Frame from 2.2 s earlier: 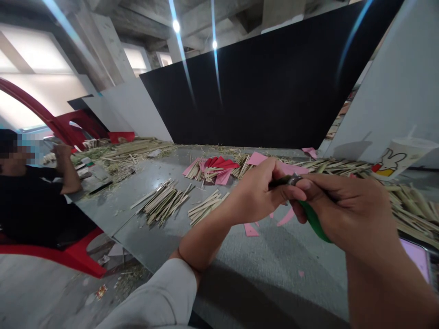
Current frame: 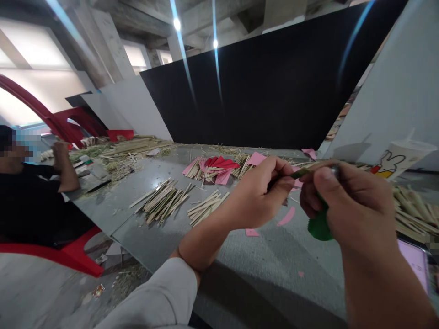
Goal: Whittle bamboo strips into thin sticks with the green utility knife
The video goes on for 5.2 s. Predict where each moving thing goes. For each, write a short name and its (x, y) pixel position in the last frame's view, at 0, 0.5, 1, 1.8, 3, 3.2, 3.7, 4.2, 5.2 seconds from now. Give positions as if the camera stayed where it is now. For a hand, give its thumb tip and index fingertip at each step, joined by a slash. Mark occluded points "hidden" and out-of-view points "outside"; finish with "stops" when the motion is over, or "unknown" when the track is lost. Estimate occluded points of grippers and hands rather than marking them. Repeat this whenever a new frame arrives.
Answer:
green utility knife: (322, 203) (322, 223) (326, 229) (321, 226) (326, 228) (327, 226) (327, 228) (319, 224) (311, 216)
bamboo strip: (291, 176) (289, 188) (296, 196) (293, 191) (296, 193) (296, 192) (298, 194) (293, 189) (288, 183)
left hand: (295, 179)/(288, 182) (293, 202)/(287, 194) (338, 228)/(292, 197) (331, 223)/(288, 194) (339, 224)/(292, 198) (339, 219)/(291, 196) (340, 224)/(292, 195) (332, 214)/(288, 190) (323, 203)/(290, 185)
right hand: (311, 167)/(306, 183) (297, 202)/(314, 232) (299, 201)/(318, 235) (297, 195)/(312, 228) (298, 197)/(315, 232) (300, 195)/(314, 228) (297, 199)/(316, 233) (297, 191)/(311, 226) (294, 182)/(307, 215)

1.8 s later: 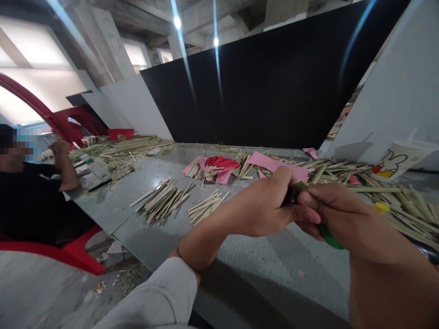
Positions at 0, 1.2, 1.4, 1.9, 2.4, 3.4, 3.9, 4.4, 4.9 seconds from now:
green utility knife: (321, 226) (325, 227) (327, 225) (326, 228) (319, 223) (310, 215) (309, 216) (316, 222) (313, 218)
bamboo strip: (293, 190) (296, 192) (296, 191) (297, 193) (293, 188) (288, 182) (287, 183) (292, 187) (287, 184)
left hand: (331, 222)/(287, 194) (339, 223)/(292, 197) (339, 218)/(290, 196) (339, 223)/(292, 194) (331, 214)/(287, 190) (323, 203)/(290, 184) (320, 202)/(290, 182) (320, 211)/(289, 186) (332, 209)/(285, 186)
right hand: (297, 194)/(312, 228) (298, 196)/(314, 231) (300, 194)/(313, 228) (296, 198)/(316, 232) (297, 190)/(311, 225) (294, 182)/(307, 214) (290, 182)/(305, 213) (290, 188)/(309, 219) (291, 185)/(309, 216)

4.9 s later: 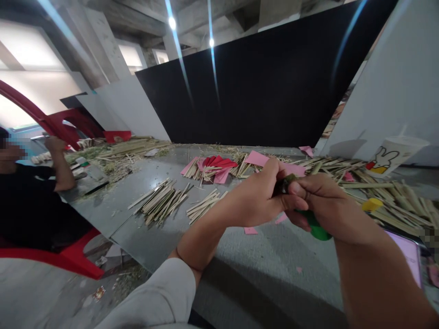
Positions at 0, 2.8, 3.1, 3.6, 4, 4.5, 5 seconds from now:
green utility knife: (308, 215) hidden (356, 243) (323, 215) (321, 215) (316, 211) (312, 212)
bamboo strip: (283, 183) (273, 191) (270, 186) (292, 186) (289, 189) (289, 182) (285, 181)
left hand: (326, 206)/(281, 185) (290, 197)/(270, 188) (285, 190)/(271, 181) (296, 196)/(290, 183) (319, 223)/(294, 188) (320, 195)/(284, 179) (320, 199)/(285, 179)

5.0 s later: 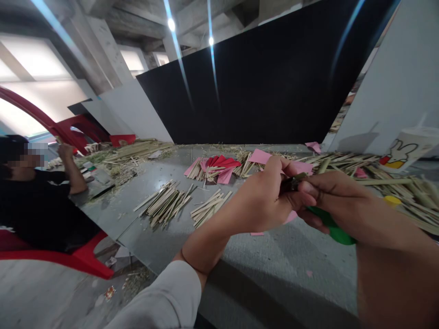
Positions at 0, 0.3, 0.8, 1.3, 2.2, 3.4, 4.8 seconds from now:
green utility knife: (322, 215) (320, 212) (314, 205) (320, 193) (325, 215) (325, 216) (317, 218)
bamboo strip: (291, 182) (292, 178) (286, 174) (286, 174) (289, 180) stops
left hand: (331, 201)/(290, 180) (321, 188)/(290, 177) (318, 180)/(288, 170) (287, 183)/(289, 173) (317, 208)/(290, 199) (329, 194)/(286, 194) (325, 201)/(286, 200)
right hand: (293, 188)/(312, 213) (293, 183)/(313, 207) (291, 166)/(304, 196) (287, 172)/(294, 171) (292, 190)/(309, 219) (291, 185)/(312, 212) (287, 185)/(306, 213)

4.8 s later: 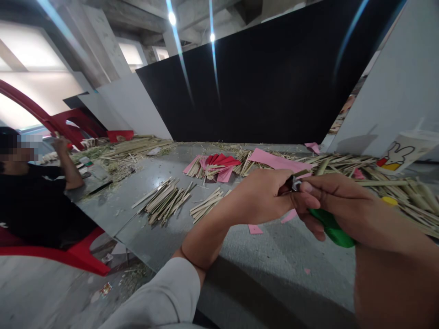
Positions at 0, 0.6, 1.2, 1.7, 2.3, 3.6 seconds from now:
green utility knife: (322, 217) (320, 212) (317, 212) (313, 205) (316, 209) (318, 213)
left hand: (329, 200)/(289, 198) (330, 199)/(295, 197) (328, 199)/(290, 196) (316, 189)/(286, 193) (324, 194)/(283, 197) (336, 216)/(291, 200)
right hand: (293, 183)/(310, 212) (295, 183)/(310, 213) (289, 185)/(308, 212) (290, 175)/(309, 206) (289, 182)/(305, 209) (294, 185)/(308, 214)

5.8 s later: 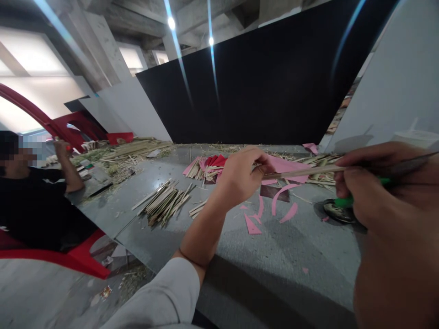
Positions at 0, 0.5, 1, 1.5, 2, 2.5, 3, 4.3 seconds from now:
green utility knife: hidden hidden (352, 180) (325, 196) (311, 205) (312, 204) (314, 203) (316, 209)
bamboo strip: (305, 172) (302, 171) (299, 171) (290, 159) (288, 170) (286, 169) (290, 173) (290, 177)
left hand: (268, 165)/(271, 171) (221, 131)/(221, 146) (301, 191)/(299, 157) (287, 172)/(287, 164) (276, 183)/(282, 178) (280, 176)/(282, 173) (281, 181)/(285, 178) (325, 211)/(290, 182)

